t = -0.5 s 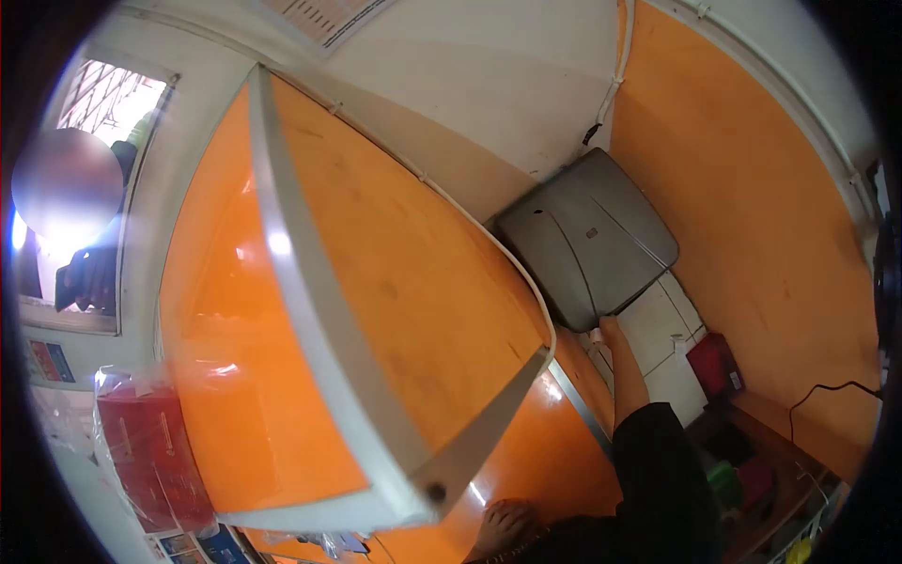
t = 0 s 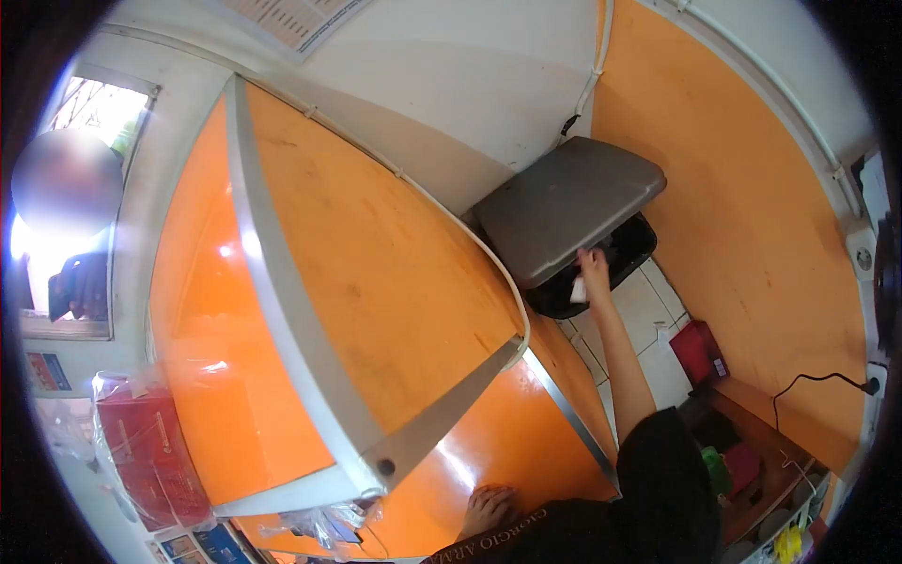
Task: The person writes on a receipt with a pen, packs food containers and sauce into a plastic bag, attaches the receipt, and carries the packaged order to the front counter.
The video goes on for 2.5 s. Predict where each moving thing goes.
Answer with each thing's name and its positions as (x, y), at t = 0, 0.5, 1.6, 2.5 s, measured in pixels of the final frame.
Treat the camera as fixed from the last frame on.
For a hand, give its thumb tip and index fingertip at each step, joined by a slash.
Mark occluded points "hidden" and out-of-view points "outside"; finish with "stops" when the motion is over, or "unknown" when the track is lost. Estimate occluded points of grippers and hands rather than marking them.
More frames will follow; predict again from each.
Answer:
gray trash bin lid: (569, 207) (574, 229) hidden hidden
right hand: (579, 246)/(582, 245) (638, 284)/(638, 285) (466, 491)/(476, 471) outside/(387, 562)

